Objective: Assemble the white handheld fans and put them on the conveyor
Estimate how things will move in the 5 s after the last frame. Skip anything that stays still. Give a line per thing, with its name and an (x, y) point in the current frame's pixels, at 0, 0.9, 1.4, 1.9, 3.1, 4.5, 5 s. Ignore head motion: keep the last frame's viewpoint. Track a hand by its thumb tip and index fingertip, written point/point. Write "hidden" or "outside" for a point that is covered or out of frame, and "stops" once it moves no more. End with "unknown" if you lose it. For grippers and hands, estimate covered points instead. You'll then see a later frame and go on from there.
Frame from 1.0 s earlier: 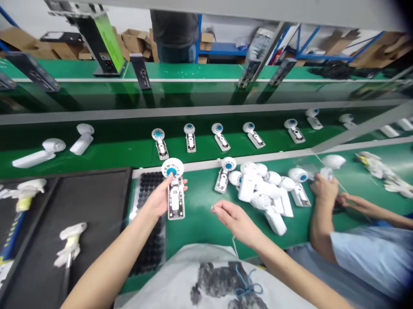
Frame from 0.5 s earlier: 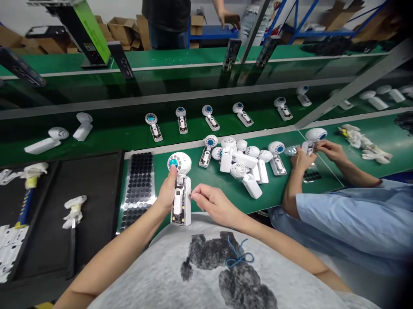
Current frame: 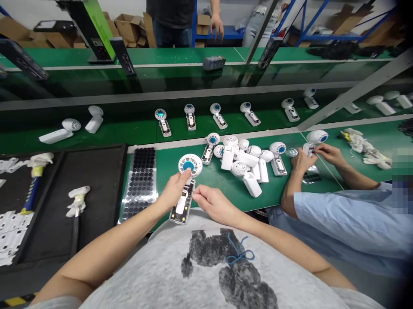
white charging cable: (194, 193) (182, 176) (188, 169) (194, 167) (189, 182) (194, 163) (206, 156)
white handheld fan: (186, 187) (128, 133) (130, 112) stops
white handheld fan: (94, 118) (94, 118) (107, 106) (121, 111) (180, 175) (139, 128) (139, 128)
white handheld fan: (60, 131) (60, 131) (60, 131) (60, 131) (60, 131) (119, 117) (182, 153)
left hand: (191, 170)/(190, 185) (139, 130)/(135, 128) (124, 111)/(118, 113) (132, 114)/(127, 114) (191, 168)/(191, 163) (120, 132)/(115, 129) (172, 171)/(178, 157)
right hand: (194, 195)/(199, 203) (182, 174)/(188, 183) (187, 166)/(191, 177) (193, 164)/(197, 175) (189, 182)/(191, 188) (193, 159)/(198, 169) (188, 165)/(203, 150)

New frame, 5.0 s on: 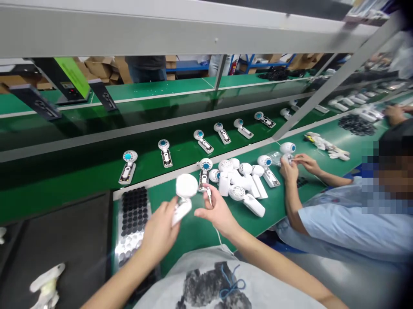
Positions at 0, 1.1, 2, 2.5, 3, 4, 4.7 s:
white charging cable: (209, 194) (210, 240) (196, 231) (260, 200) (273, 172) (230, 184) hidden
white handheld fan: (184, 197) (203, 242) (187, 232) (112, 157) (147, 157) stops
white handheld fan: (268, 171) (268, 171) (268, 171) (268, 171) (267, 166) (221, 180) (211, 187)
white handheld fan: (248, 200) (248, 200) (248, 200) (248, 200) (248, 200) (239, 225) (236, 228)
white handheld fan: hidden hidden hidden hidden hidden (187, 180) (165, 177)
white handheld fan: (205, 173) (205, 173) (205, 173) (205, 173) (205, 173) (177, 200) (175, 209)
white handheld fan: hidden hidden hidden hidden hidden (220, 195) (215, 207)
white handheld fan: hidden hidden hidden hidden hidden (210, 213) (203, 228)
white handheld fan: hidden hidden hidden hidden hidden (191, 230) (183, 252)
white handheld fan: hidden hidden hidden hidden hidden (207, 187) (195, 189)
left hand: (174, 218)/(177, 198) (201, 215)/(198, 211) (195, 218)/(193, 212) (115, 157)/(117, 157) unknown
right hand: (194, 212)/(203, 187) (212, 237)/(219, 249) (197, 233)/(204, 243) (252, 200)/(256, 208) (273, 170)/(272, 173) (226, 195)/(227, 177) (221, 202)/(222, 194)

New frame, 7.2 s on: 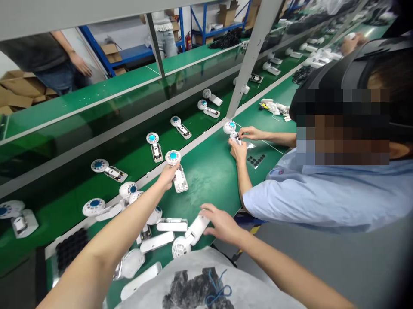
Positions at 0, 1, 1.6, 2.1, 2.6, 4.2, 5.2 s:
white charging cable: hidden hidden (155, 249) (169, 242) (191, 201) hidden (147, 217)
white handheld fan: (18, 218) (18, 218) (18, 218) (18, 218) (18, 218) (73, 175) (75, 251)
white handheld fan: (177, 170) (189, 164) stops
white handheld fan: (192, 234) (160, 230) (146, 243) (158, 242) (156, 187) (146, 180) (175, 170)
left hand: (181, 162)/(179, 167) (134, 224)/(153, 213) (124, 220)/(142, 229) (167, 223)/(165, 228) (163, 174)/(161, 174) (89, 174)/(86, 173) (140, 201)/(143, 194)
right hand: (206, 231)/(200, 217) (162, 264)/(168, 256) (158, 253)/(158, 255) (169, 247)/(172, 252) (191, 201)/(192, 208) (157, 191)/(157, 181) (148, 218)/(152, 221)

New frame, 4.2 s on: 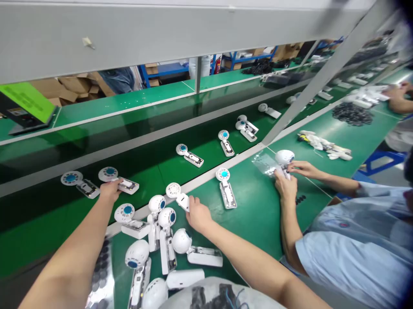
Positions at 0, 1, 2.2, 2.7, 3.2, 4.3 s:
white charging cable: hidden (211, 263) (232, 235) (225, 225) (223, 214) (205, 264)
white handheld fan: (118, 180) hidden (181, 251) (172, 164) (203, 156) (203, 156)
white handheld fan: (79, 183) (79, 183) (79, 183) (79, 183) (132, 163) (196, 297)
white handheld fan: (179, 197) (211, 191) stops
left hand: (125, 178)/(122, 177) (207, 239)/(201, 225) (183, 209)/(178, 205) (172, 160)/(170, 164) (138, 160)/(136, 161) (201, 237)/(193, 219)
right hand: (190, 212)/(190, 200) (213, 265)/(216, 270) (231, 234)/(237, 238) (225, 222)/(231, 230) (223, 212)/(228, 221) (207, 265)/(211, 274)

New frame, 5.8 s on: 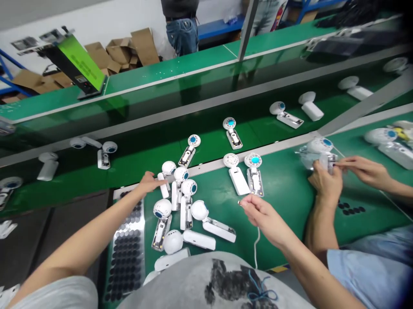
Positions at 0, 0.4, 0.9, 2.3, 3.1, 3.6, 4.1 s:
white charging cable: (240, 203) (238, 226) (215, 257) (207, 251) (214, 216) (218, 199) (203, 225)
white handheld fan: (106, 154) (106, 154) (106, 154) (106, 154) (143, 137) (159, 152) (182, 236)
white handheld fan: (165, 179) (154, 167) (189, 248) (186, 224) (214, 138) stops
left hand: (167, 181)/(158, 175) (162, 167)/(160, 160) (207, 236)/(203, 235) (185, 195)/(193, 198) (154, 136)/(137, 135) (158, 140)/(165, 153) (200, 195)/(202, 199)
right hand: (240, 200)/(243, 209) (237, 227)/(239, 233) (218, 261)/(218, 266) (210, 252)/(216, 262) unknown

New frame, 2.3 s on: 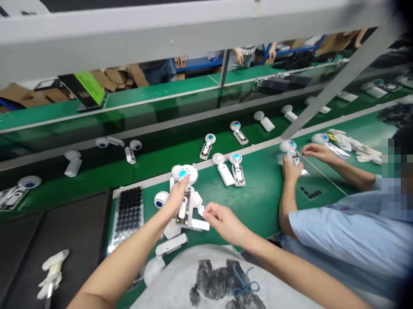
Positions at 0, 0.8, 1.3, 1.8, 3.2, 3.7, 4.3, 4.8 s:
white charging cable: (203, 211) (207, 189) (209, 178) (199, 189) (204, 183) (204, 182) (205, 182) (192, 200)
white handheld fan: (132, 151) (144, 135) (161, 133) (182, 160) (157, 129) (175, 154) stops
white handheld fan: (108, 142) (108, 142) (108, 142) (108, 142) (108, 142) (131, 146) (164, 153) (180, 189)
white handheld fan: (186, 195) (204, 140) stops
left hand: (185, 173)/(189, 181) (153, 140)/(138, 139) (160, 139)/(165, 150) (196, 169)/(197, 176) (166, 149)/(163, 152) unknown

